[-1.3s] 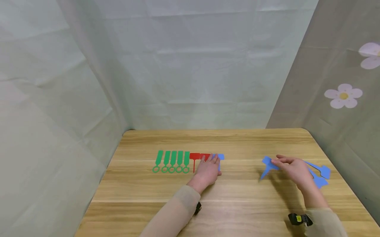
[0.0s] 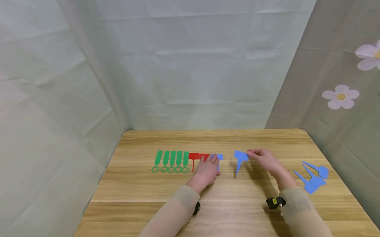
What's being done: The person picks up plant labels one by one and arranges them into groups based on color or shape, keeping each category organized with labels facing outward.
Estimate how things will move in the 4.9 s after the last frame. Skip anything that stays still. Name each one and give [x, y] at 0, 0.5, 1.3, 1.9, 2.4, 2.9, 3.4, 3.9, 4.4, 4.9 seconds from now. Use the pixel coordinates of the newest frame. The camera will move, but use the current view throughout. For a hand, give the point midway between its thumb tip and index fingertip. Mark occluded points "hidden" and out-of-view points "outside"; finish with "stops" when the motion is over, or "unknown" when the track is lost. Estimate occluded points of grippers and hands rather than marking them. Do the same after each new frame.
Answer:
blue T-shaped plant label: [240, 159] [235, 159] [231, 159] stops
right hand: [242, 153] [235, 154] [231, 153] [230, 154] [230, 154] [230, 154] [230, 153] [230, 153] [230, 153] [233, 150]

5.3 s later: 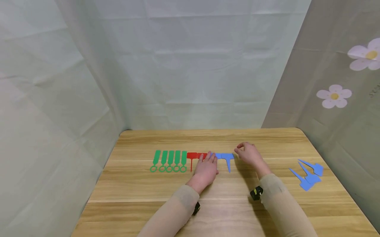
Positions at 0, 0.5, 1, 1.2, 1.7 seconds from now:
right hand: [231, 149] [230, 148] [231, 148] [233, 149] [244, 153]

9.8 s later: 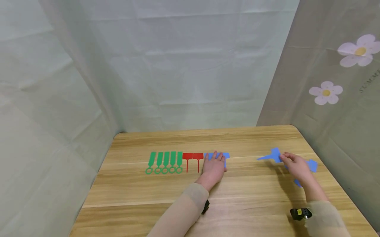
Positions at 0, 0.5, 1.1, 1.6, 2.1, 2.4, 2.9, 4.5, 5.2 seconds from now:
blue T-shaped plant label: [274, 155] [262, 153] [249, 159] [244, 161] [238, 158] stops
right hand: [276, 155] [263, 153] [249, 156] [242, 155] [236, 151] stops

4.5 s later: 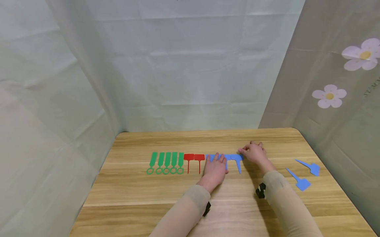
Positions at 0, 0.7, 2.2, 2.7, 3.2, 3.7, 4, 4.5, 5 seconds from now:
right hand: [235, 151] [235, 151] [251, 150] [262, 156] [270, 160] [281, 166] [290, 172] [299, 183] unknown

